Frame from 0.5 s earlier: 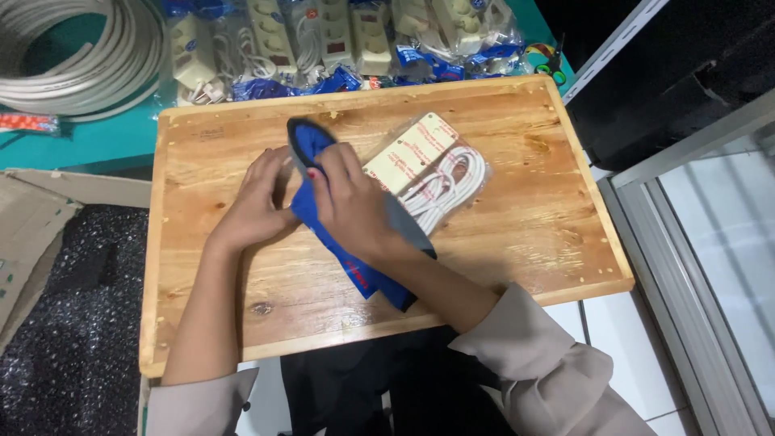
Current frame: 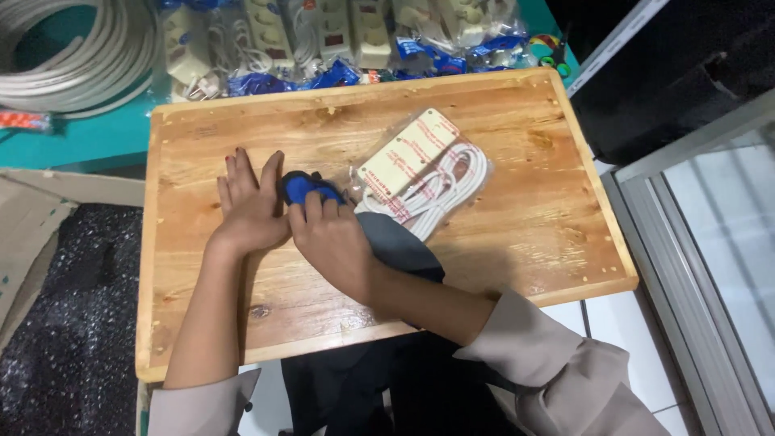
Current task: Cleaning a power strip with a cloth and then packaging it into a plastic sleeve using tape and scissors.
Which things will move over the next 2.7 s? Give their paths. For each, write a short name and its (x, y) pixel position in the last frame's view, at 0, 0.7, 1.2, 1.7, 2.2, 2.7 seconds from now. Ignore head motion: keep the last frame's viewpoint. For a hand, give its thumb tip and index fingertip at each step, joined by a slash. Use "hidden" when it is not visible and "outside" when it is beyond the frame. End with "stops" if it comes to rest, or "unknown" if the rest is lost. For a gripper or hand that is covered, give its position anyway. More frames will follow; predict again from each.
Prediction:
blue and grey cloth: (369, 239) (454, 325) (458, 224) (522, 215) (536, 101) outside
left hand: (299, 214)/(276, 156) (309, 209)/(287, 149) (418, 261)/(376, 170) (415, 262)/(384, 172) (300, 173)/(308, 160) (296, 163)/(302, 174)
right hand: (309, 215)/(311, 219) (423, 323)/(402, 296) (413, 181)/(409, 164) (499, 150)/(500, 144) (548, 66)/(561, 23) outside

